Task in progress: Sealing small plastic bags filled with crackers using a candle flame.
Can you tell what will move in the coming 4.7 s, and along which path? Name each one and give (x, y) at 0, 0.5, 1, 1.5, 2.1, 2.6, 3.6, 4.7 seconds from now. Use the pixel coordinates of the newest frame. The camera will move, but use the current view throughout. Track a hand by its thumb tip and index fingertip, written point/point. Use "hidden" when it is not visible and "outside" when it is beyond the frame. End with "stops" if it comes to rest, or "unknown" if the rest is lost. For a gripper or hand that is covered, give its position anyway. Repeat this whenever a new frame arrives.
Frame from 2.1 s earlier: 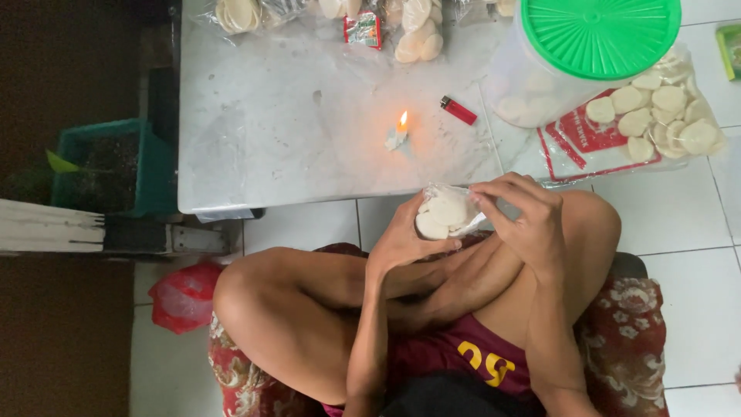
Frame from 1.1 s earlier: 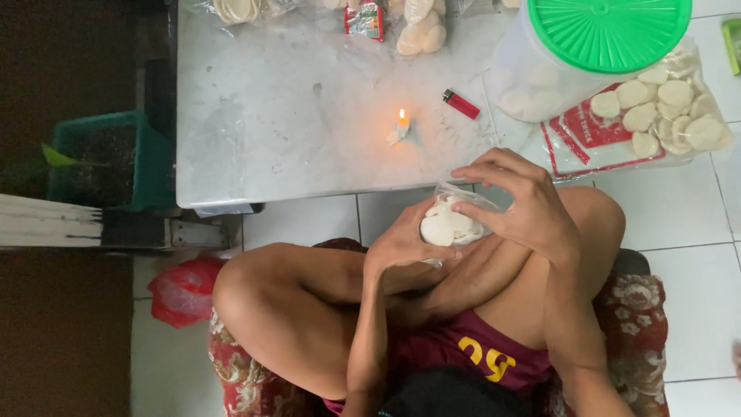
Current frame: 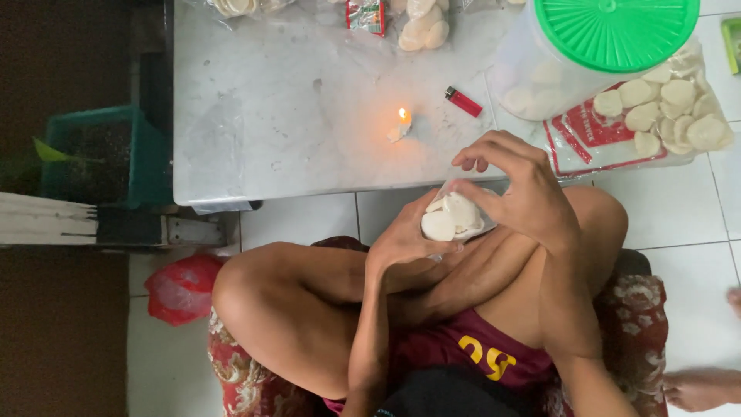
right hand: (454, 179)/(456, 168) (449, 184)/(451, 174) (463, 151)/(461, 154) (448, 182)/(448, 159) (453, 164)/(454, 171) (445, 187)/(449, 171) (464, 169)/(459, 171) (478, 171)/(472, 171)

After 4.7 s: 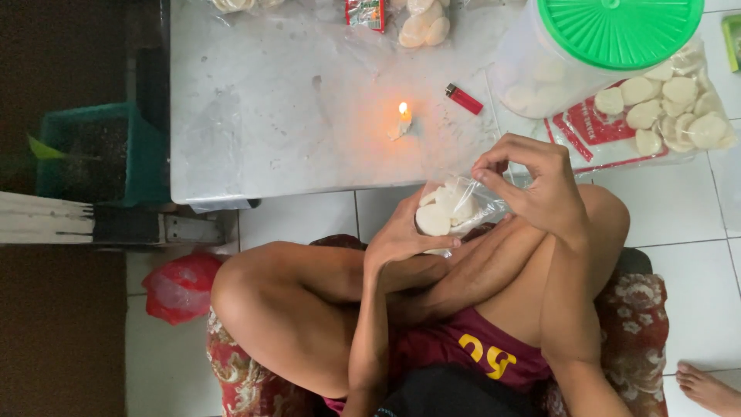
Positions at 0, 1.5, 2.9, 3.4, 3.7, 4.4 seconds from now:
small clear bag of crackers: (447, 208) (460, 213) (461, 218) (454, 218) (455, 228) (432, 175)
left hand: (461, 245)/(457, 191) (459, 248)/(464, 196) (463, 253)/(464, 196) (438, 223)/(420, 197) (423, 219)/(431, 222) (412, 157)/(412, 159)
right hand: (480, 169)/(475, 170) (471, 187)/(478, 181) (492, 217)/(499, 191) (484, 214)/(489, 215) (481, 211)/(481, 219) (457, 152)/(448, 156)

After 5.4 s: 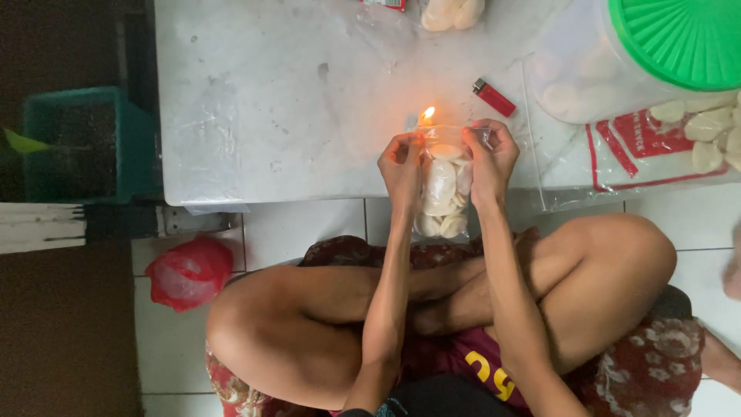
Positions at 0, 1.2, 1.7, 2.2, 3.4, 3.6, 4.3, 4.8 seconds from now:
small clear bag of crackers: (443, 185) (442, 178) (432, 188) (426, 206) (450, 243) (457, 256) (458, 265) (449, 257)
left hand: (423, 136)/(425, 142) (416, 126)/(422, 132) (403, 141)/(406, 145) (391, 171)/(399, 178) (439, 225)/(416, 218) (443, 242)/(412, 234) (445, 252)/(408, 244) (432, 235)/(399, 230)
right hand: (465, 132)/(475, 127) (468, 120)/(478, 119) (451, 134)/(463, 131) (472, 173)/(471, 167) (464, 238)/(469, 242) (469, 255)/(477, 262) (476, 269)/(479, 280) (479, 256)/(485, 241)

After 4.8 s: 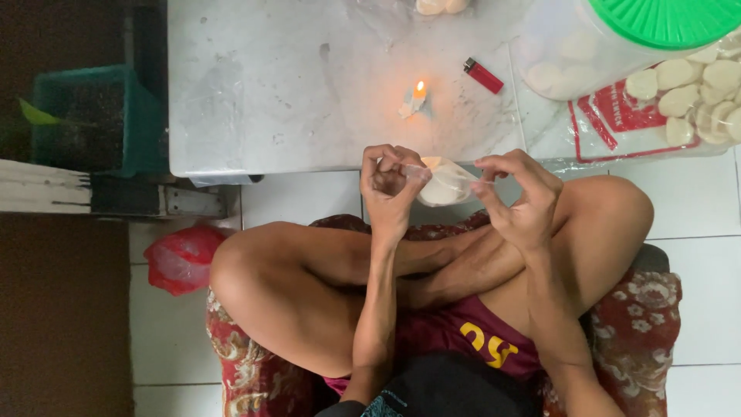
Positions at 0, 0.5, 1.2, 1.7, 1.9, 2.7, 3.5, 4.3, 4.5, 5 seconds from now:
small clear bag of crackers: (443, 183) (439, 187) (435, 178) (435, 166) (438, 165) (435, 166) (438, 157) stops
left hand: (428, 166)/(397, 161) (442, 174)/(394, 142) (444, 142)/(442, 166) (434, 139)/(431, 158) (428, 146)/(430, 160) (434, 153)/(440, 162) (429, 157)/(435, 168) (431, 154)/(435, 173) (432, 156)/(438, 176) (429, 164)/(431, 186)
right hand: (470, 177)/(475, 165) (461, 164)/(457, 172) (459, 161)/(449, 168) (438, 166)/(437, 159) (435, 163)/(432, 162) (436, 151)/(434, 166) (435, 149)/(437, 171) (452, 158)/(453, 178) (442, 164)/(448, 165) (443, 163)/(444, 168)

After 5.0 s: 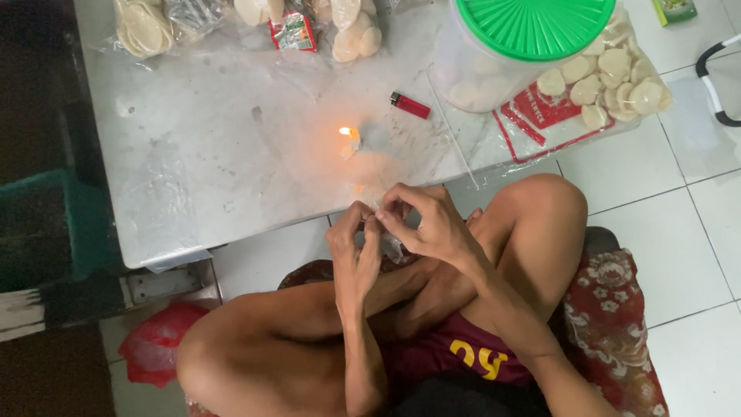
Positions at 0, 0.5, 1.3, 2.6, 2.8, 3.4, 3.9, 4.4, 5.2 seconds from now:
small clear bag of crackers: (377, 204) (381, 209) (384, 210) (385, 210) (382, 210) (379, 205) (383, 202) (380, 202) (303, 150)
left hand: (367, 215)/(375, 235) (368, 213)/(375, 233) (374, 201)/(381, 214) (374, 209)/(373, 199) (385, 219)/(366, 189) (390, 228)/(356, 188) (383, 227)/(349, 190) (385, 227)/(334, 187) (321, 189)/(266, 154)
right hand: (380, 211)/(382, 215) (392, 196)/(387, 200) (380, 200)/(384, 202) (389, 205)/(389, 198) (388, 204)/(388, 198) (392, 218)/(394, 196) (397, 224)/(403, 209) (398, 217)/(410, 205) (454, 105)/(464, 103)

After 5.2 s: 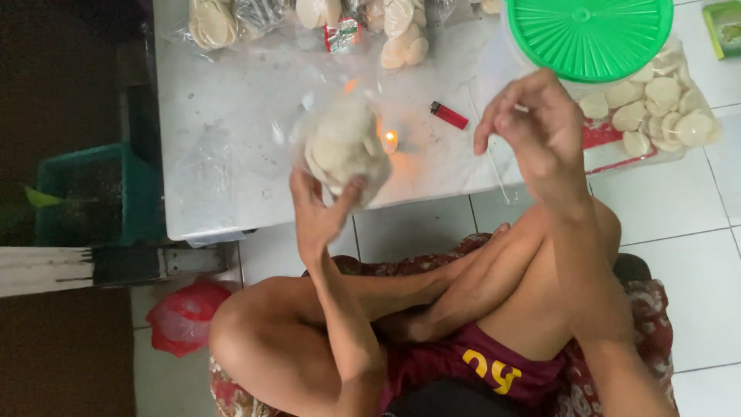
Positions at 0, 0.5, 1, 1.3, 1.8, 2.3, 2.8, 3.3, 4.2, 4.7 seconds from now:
small clear bag of crackers: (344, 145) (293, 23) (293, 36) (297, 46) (292, 69) stops
small clear bag of crackers: hidden outside outside outside (402, 28) (438, 195) (449, 244) (498, 286) (466, 239) (461, 235)
left hand: (358, 181)/(311, 145) (285, 25)/(280, 9) (282, 39)/(278, 45) (282, 36)/(248, 35) (190, 26)/outside (420, 235)/(412, 151) (406, 243)/(409, 232) (484, 282)/(486, 281) (424, 213)/(438, 210) (403, 198)/(420, 200)
right hand: (495, 112)/(505, 111) outside outside outside (446, 86)/(433, 27) (479, 204)/(456, 156) (529, 246)/(473, 177) (538, 272)/(528, 247) (517, 199)/(504, 198) (512, 185)/(497, 192)

